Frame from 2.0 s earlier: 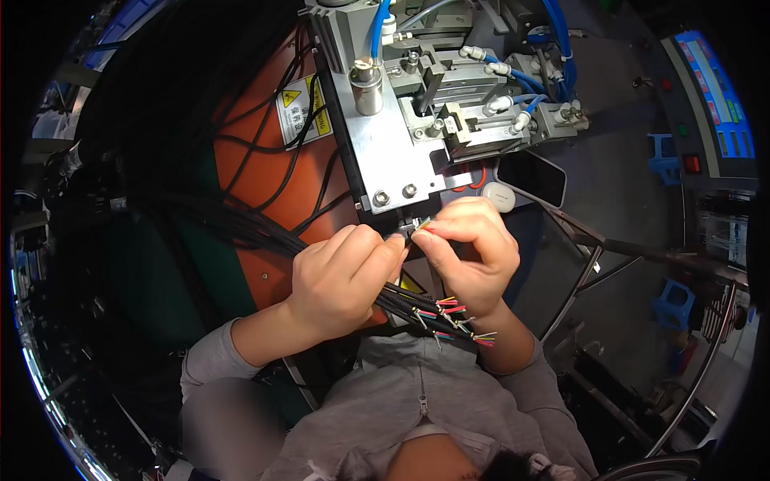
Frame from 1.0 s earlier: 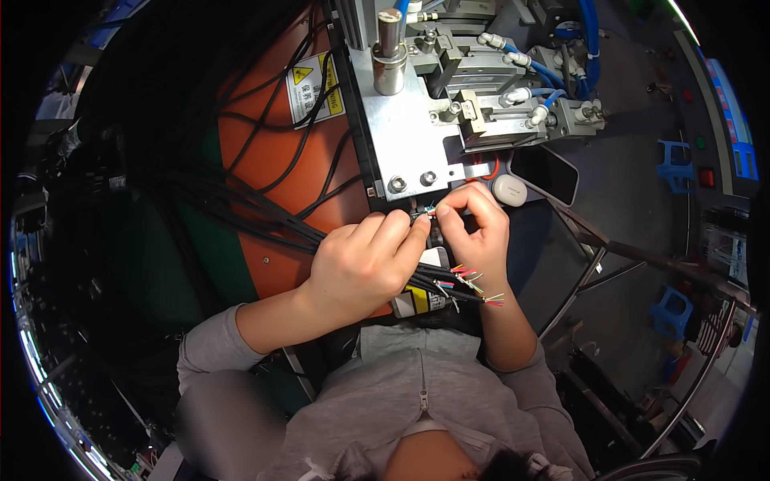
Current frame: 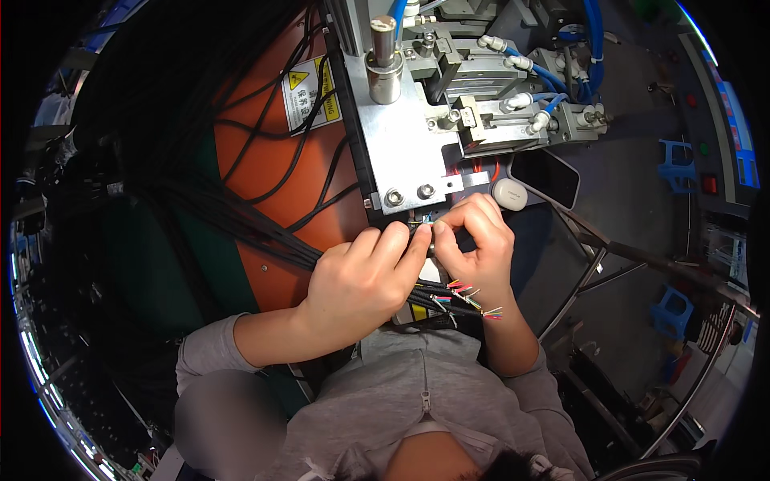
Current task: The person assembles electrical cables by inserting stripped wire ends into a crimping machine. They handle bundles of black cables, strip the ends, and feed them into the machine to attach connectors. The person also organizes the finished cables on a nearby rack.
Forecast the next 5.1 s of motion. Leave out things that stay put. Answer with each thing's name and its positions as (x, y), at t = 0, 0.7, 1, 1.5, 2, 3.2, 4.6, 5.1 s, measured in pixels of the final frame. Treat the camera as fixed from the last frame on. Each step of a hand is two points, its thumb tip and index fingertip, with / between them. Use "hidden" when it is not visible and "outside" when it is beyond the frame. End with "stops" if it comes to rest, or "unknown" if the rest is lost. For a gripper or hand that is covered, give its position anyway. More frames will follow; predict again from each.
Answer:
bunch of black cables: (279, 243) (265, 219) (270, 226) (267, 218) (263, 228) (273, 228) (275, 224) (265, 223)
left hand: (395, 250)/(421, 224) (382, 249)/(406, 224) (376, 251)/(385, 230) (397, 269)/(413, 245) (416, 288)/(404, 238) (392, 261)/(417, 234) (374, 248)/(382, 228) (422, 278)/(434, 243)
right hand: (439, 221)/(447, 224) (429, 216)/(437, 213) (444, 218)/(448, 207) (431, 258)/(442, 243) (429, 263)/(449, 239) (450, 243)/(455, 240) (437, 253)/(437, 225) (441, 254)/(453, 241)

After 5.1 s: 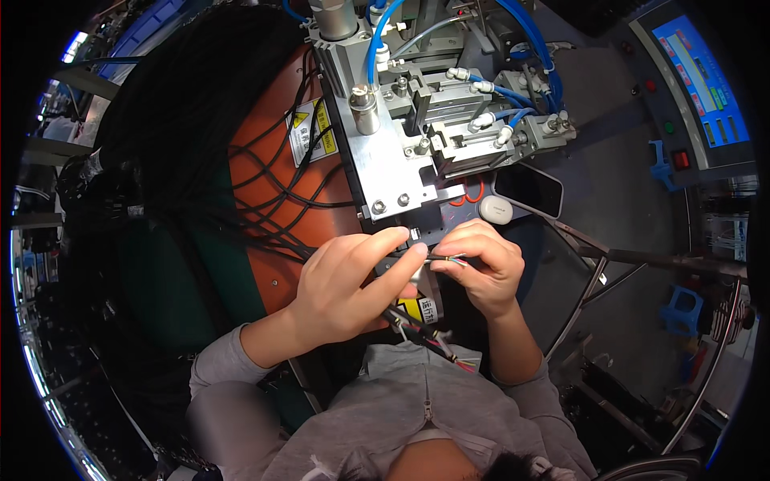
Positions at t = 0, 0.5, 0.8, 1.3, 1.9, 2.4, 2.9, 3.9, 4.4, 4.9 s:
bunch of black cables: (277, 238) (276, 244) (279, 244) (290, 249) (290, 244) (287, 243) (281, 235) (286, 237) (289, 245) (293, 251)
left hand: (413, 281)/(419, 247) (404, 264)/(396, 252) (395, 269)/(395, 253) (394, 271)/(410, 242) (394, 257)/(403, 238) (377, 264)/(384, 247) (408, 272)/(406, 249) (392, 268)/(405, 246) (401, 275)/(420, 250) (394, 264)/(410, 239)
right hand: (430, 262)/(439, 249) (408, 258)/(409, 244) (414, 244)/(430, 240) (429, 235)/(434, 231) (427, 233)/(428, 236) (419, 230)/(426, 231) (417, 263)/(432, 239) (430, 249)/(438, 245) (432, 248)/(435, 242) (425, 232)/(431, 235)

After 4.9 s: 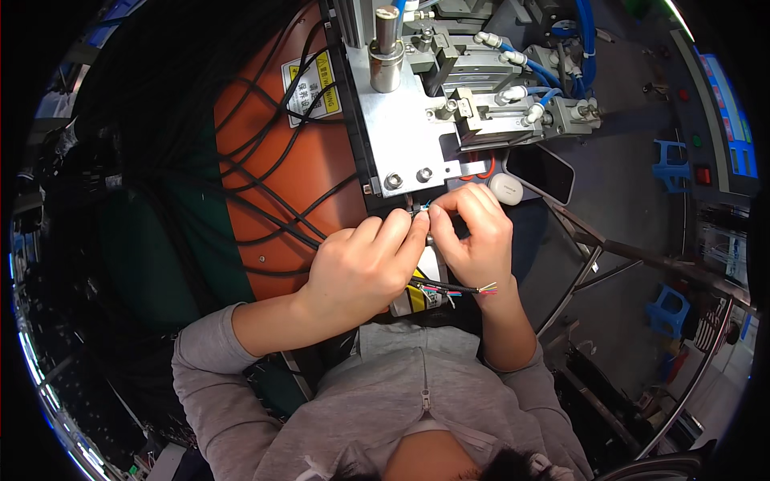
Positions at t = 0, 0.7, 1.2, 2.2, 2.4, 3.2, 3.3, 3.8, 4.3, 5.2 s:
bunch of black cables: (284, 224) (279, 208) (272, 207) (275, 218) (277, 219) (282, 235) (282, 234) (282, 237) (274, 233) (243, 243)
left hand: (398, 241)/(417, 215) (397, 234)/(412, 215) (375, 241)/(381, 222) (416, 259)/(407, 250) (401, 256)/(403, 243) (394, 245)/(412, 212) (392, 244)/(415, 213) (390, 237)/(415, 213) (381, 239)/(392, 223) (398, 282)/(397, 267)
right hand: (434, 209)/(440, 212) (430, 206)/(434, 199) (447, 217)/(455, 195) (429, 235)/(441, 224) (431, 228)/(449, 229) (434, 215)/(442, 218) (437, 213)/(446, 218) (437, 207)/(440, 209) (430, 204)/(435, 206) (547, 458)/(536, 458)

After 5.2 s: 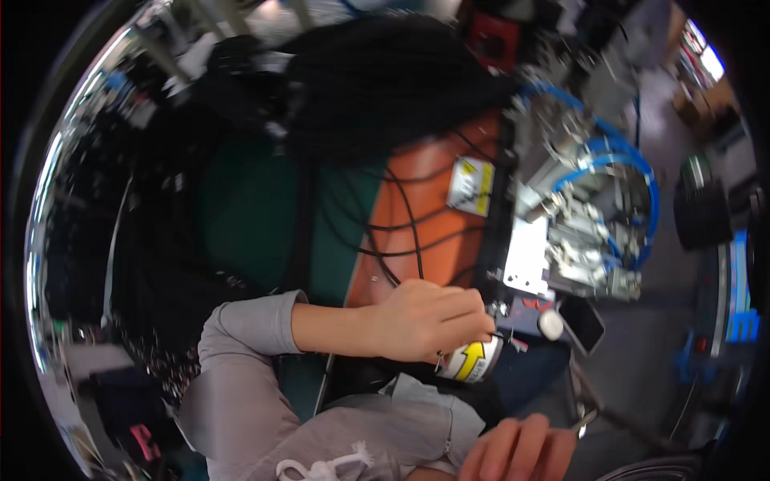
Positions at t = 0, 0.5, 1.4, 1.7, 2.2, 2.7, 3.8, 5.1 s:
bunch of black cables: hidden hidden (326, 234) (339, 221) (349, 213) (356, 214) (377, 227) (377, 258)
left hand: (472, 342)/(481, 330) (342, 354)/(330, 344) (325, 248)/(319, 210) (346, 242)/(339, 201) (348, 215)/(341, 187) (351, 218)/(348, 194) (323, 171)/(311, 157) (433, 344)/(453, 333)
right hand: (546, 472)/(534, 477) outside (364, 259)/(371, 232) (374, 240)/(375, 214) (367, 239)/(367, 205) (360, 244)/(378, 204) (439, 276)/(390, 267) (508, 349)/(499, 339)

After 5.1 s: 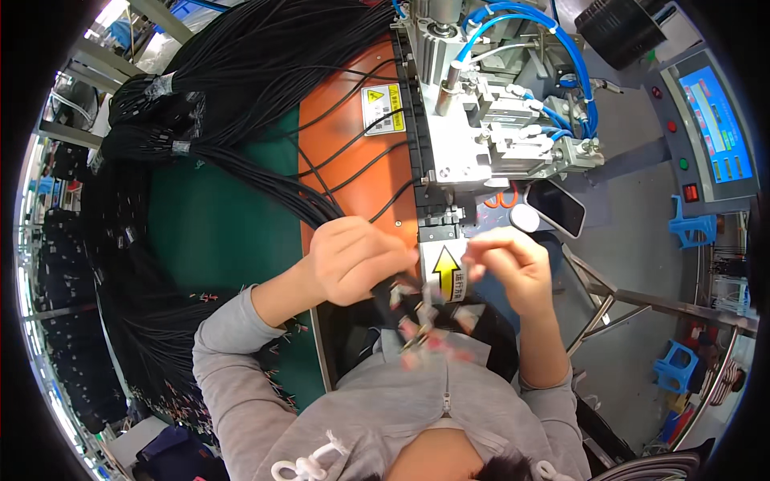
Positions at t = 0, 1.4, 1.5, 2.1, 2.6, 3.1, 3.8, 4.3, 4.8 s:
bunch of black cables: (307, 207) (332, 200) (334, 204) (340, 212) (339, 222) (335, 215) (332, 216) (342, 194) (342, 190)
left hand: (398, 273)/(410, 252) (436, 248)/(444, 226) (438, 248)/(444, 230) (438, 246)/(458, 227) (433, 238)/(457, 221) (435, 233)/(454, 216) (423, 235)/(432, 222) (439, 250)/(457, 218) (453, 261)/(447, 222)
right hand: (482, 253)/(468, 246) (454, 238)/(462, 224) (455, 233)/(460, 221) (479, 235)/(479, 233) (471, 224)/(474, 223) (472, 215)/(472, 220) (468, 220)/(474, 218) (459, 245)/(470, 228) (452, 230)/(455, 223)

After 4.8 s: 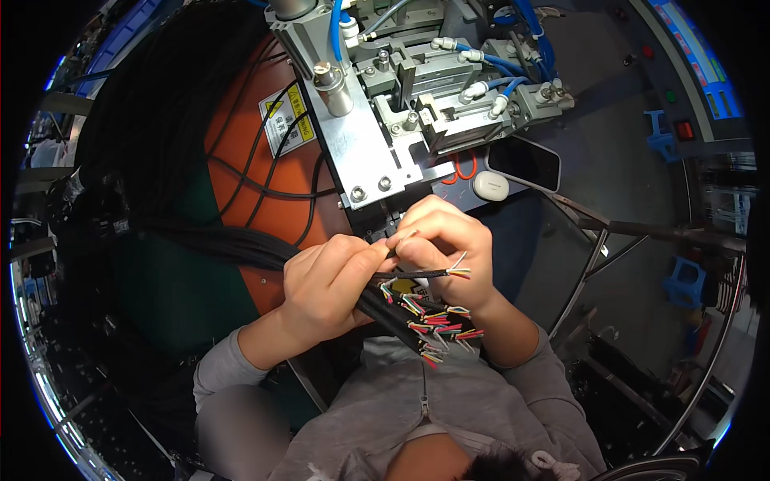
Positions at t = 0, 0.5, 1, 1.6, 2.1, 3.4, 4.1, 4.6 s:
bunch of black cables: (255, 248) (265, 252) (273, 253) (273, 251) (275, 255) (254, 253) (267, 254) (272, 258)
left hand: (405, 283)/(385, 242) (384, 266)/(394, 234) (389, 249)/(411, 228) (383, 242)/(403, 218) (377, 247)/(401, 222) (390, 263)/(394, 242) (389, 255)/(394, 237) (387, 255)/(412, 231)
right hand: (394, 250)/(396, 240) (417, 239)/(430, 235) (425, 214)/(430, 212) (421, 211)/(422, 220) (418, 214)/(425, 215) (406, 245)/(415, 217) (420, 236)/(433, 233) (430, 231)/(431, 224)

